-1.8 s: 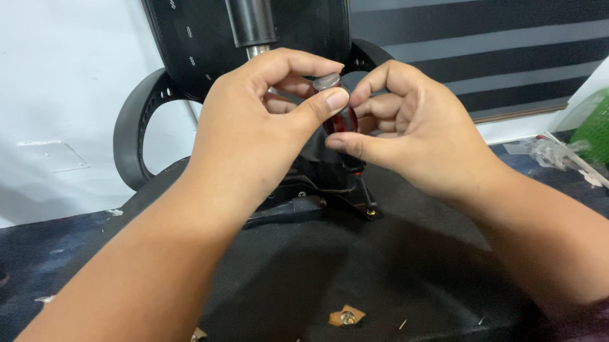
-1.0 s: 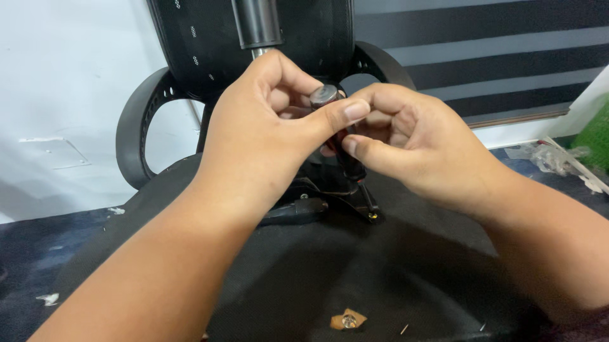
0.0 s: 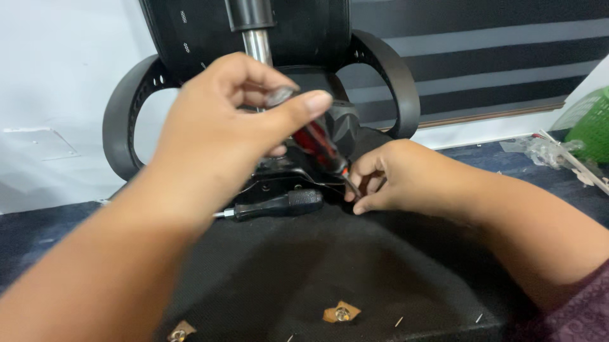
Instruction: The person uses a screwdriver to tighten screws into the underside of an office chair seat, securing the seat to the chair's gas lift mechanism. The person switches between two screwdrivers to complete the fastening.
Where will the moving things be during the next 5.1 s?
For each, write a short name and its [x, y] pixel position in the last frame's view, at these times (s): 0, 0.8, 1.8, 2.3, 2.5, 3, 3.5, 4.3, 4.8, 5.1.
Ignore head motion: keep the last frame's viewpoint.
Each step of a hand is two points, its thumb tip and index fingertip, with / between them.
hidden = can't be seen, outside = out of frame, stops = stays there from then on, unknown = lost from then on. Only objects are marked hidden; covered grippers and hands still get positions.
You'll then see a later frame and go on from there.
red and black screwdriver: [324, 152] [260, 233] [265, 224] [259, 220] stops
black-handled screwdriver: [252, 210] [252, 210] [222, 166] [329, 51] [355, 80] [349, 108] [314, 128] [309, 134] stops
left hand: [317, 103]/[288, 100] [231, 192]/[216, 178] [166, 163]/[166, 180] [306, 105]/[322, 110] [329, 128]/[343, 128] [360, 167]/[352, 143] [353, 173]/[341, 151] [350, 180]/[335, 158] [352, 182]/[333, 157] [354, 179]/[334, 150]
right hand: [356, 211]/[352, 202] [337, 246]/[323, 234] [336, 230]/[319, 223] [364, 212]/[355, 200] [363, 214]/[360, 207] [373, 211]/[367, 209] [370, 211]/[365, 207] [364, 211]/[367, 209] [368, 212]/[361, 207] [359, 207]/[352, 203]

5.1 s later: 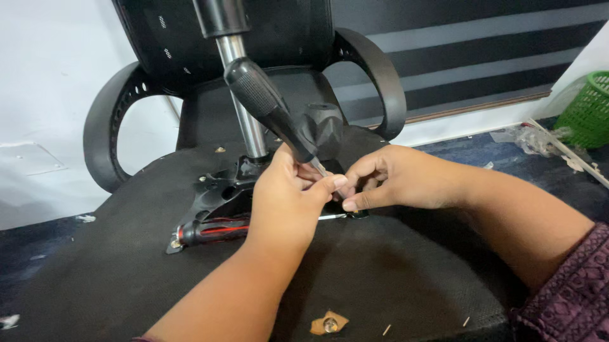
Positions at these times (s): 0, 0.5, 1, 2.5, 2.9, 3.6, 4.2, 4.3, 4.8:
black-handled screwdriver: [292, 138] [307, 134] [308, 136] [352, 109] [338, 114] [324, 122] [330, 116] stops
left hand: [342, 179]/[321, 149] [338, 173]/[330, 157] [340, 172]/[326, 166] [396, 87]/outside [354, 24]/[322, 20] [327, 44]/[291, 44] [349, 30]/[304, 22] [354, 29]/[309, 20] [355, 38]/[311, 28]
right hand: [349, 208]/[342, 204] [352, 200]/[344, 202] [355, 193]/[344, 197] [355, 202]/[363, 200] [351, 202]/[362, 197] [354, 204]/[358, 204] [346, 202]/[357, 202] stops

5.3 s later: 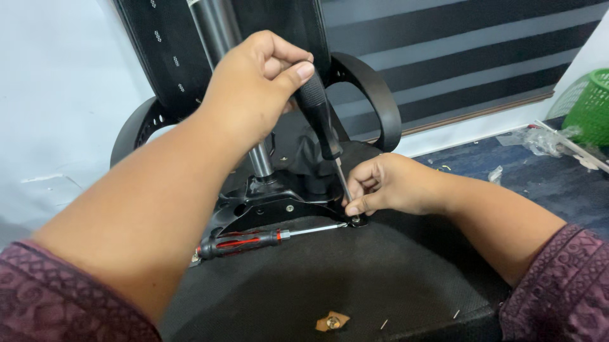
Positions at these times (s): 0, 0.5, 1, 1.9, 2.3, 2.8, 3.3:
black-handled screwdriver: [326, 136] [326, 138] [326, 138] [345, 131] [340, 130] [344, 136] [346, 129]
left hand: [311, 67]/[307, 61] [326, 69]/[287, 74] [338, 66]/[279, 77] [354, 69]/[316, 66] [345, 53]/[351, 42] [363, 61]/[351, 50] [362, 54]/[339, 40]
right hand: [349, 213]/[359, 210] [350, 211]/[357, 213] [332, 153]/[331, 142] [337, 143]/[340, 121] [336, 135]/[343, 101] [330, 131]/[343, 81] [328, 120]/[350, 83]

